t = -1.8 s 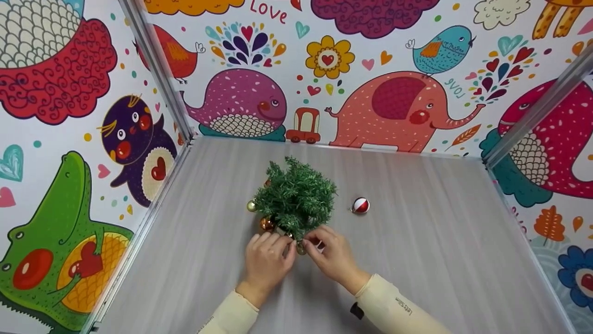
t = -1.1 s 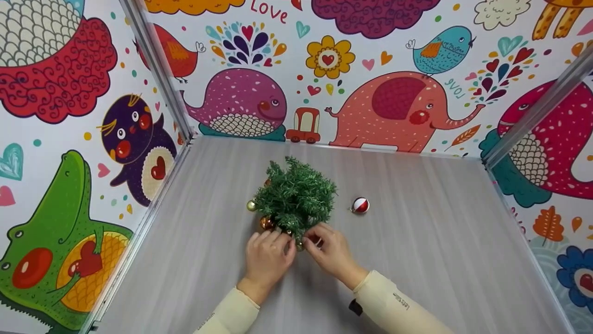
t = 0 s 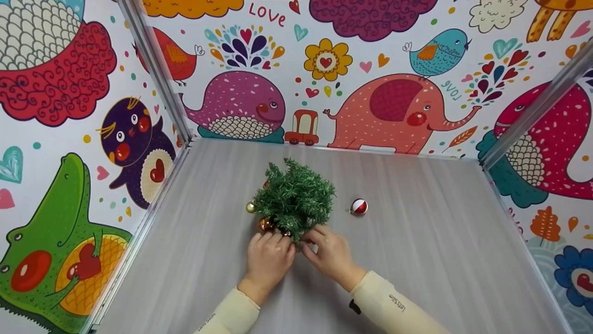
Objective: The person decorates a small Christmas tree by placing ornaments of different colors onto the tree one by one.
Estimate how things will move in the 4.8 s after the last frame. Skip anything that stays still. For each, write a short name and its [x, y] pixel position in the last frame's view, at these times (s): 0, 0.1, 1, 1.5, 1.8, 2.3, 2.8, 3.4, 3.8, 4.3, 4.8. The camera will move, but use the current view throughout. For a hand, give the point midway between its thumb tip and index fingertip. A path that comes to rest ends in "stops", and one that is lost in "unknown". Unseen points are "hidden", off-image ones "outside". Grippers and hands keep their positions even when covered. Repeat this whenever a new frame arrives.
left hand: [288, 248] [288, 249] [289, 232] [290, 228] [293, 229] [294, 231] [292, 231] [290, 231] [285, 231] stops
right hand: [303, 247] [303, 246] [326, 241] [351, 236] [363, 224] [361, 211] [357, 212] [358, 211] stops

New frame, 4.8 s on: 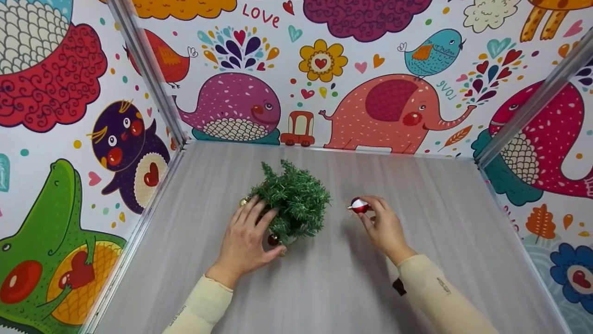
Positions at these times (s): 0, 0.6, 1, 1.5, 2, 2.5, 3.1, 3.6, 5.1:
red and white ball ornament: [359, 205] [339, 222] [326, 226] [316, 231] [314, 236] [314, 236] [315, 234] [312, 239] [307, 233]
left hand: [280, 234] [281, 232] [282, 231] [302, 242] [305, 243] [304, 240] [299, 238] [294, 232] [294, 220]
right hand: [359, 211] [341, 228] [327, 233] [319, 237] [315, 241] [315, 243] [316, 241] [313, 244] [309, 222]

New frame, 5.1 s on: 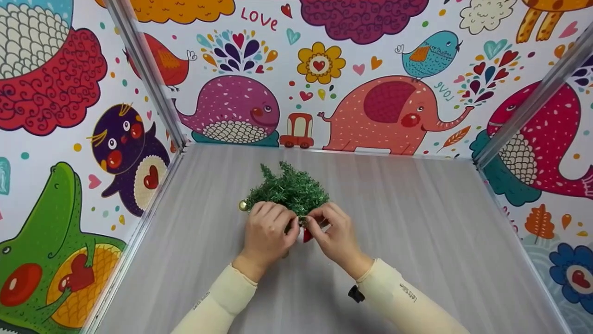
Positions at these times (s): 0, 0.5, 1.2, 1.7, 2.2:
right hand: [308, 223] [308, 217] [306, 217] [309, 218] [331, 216]

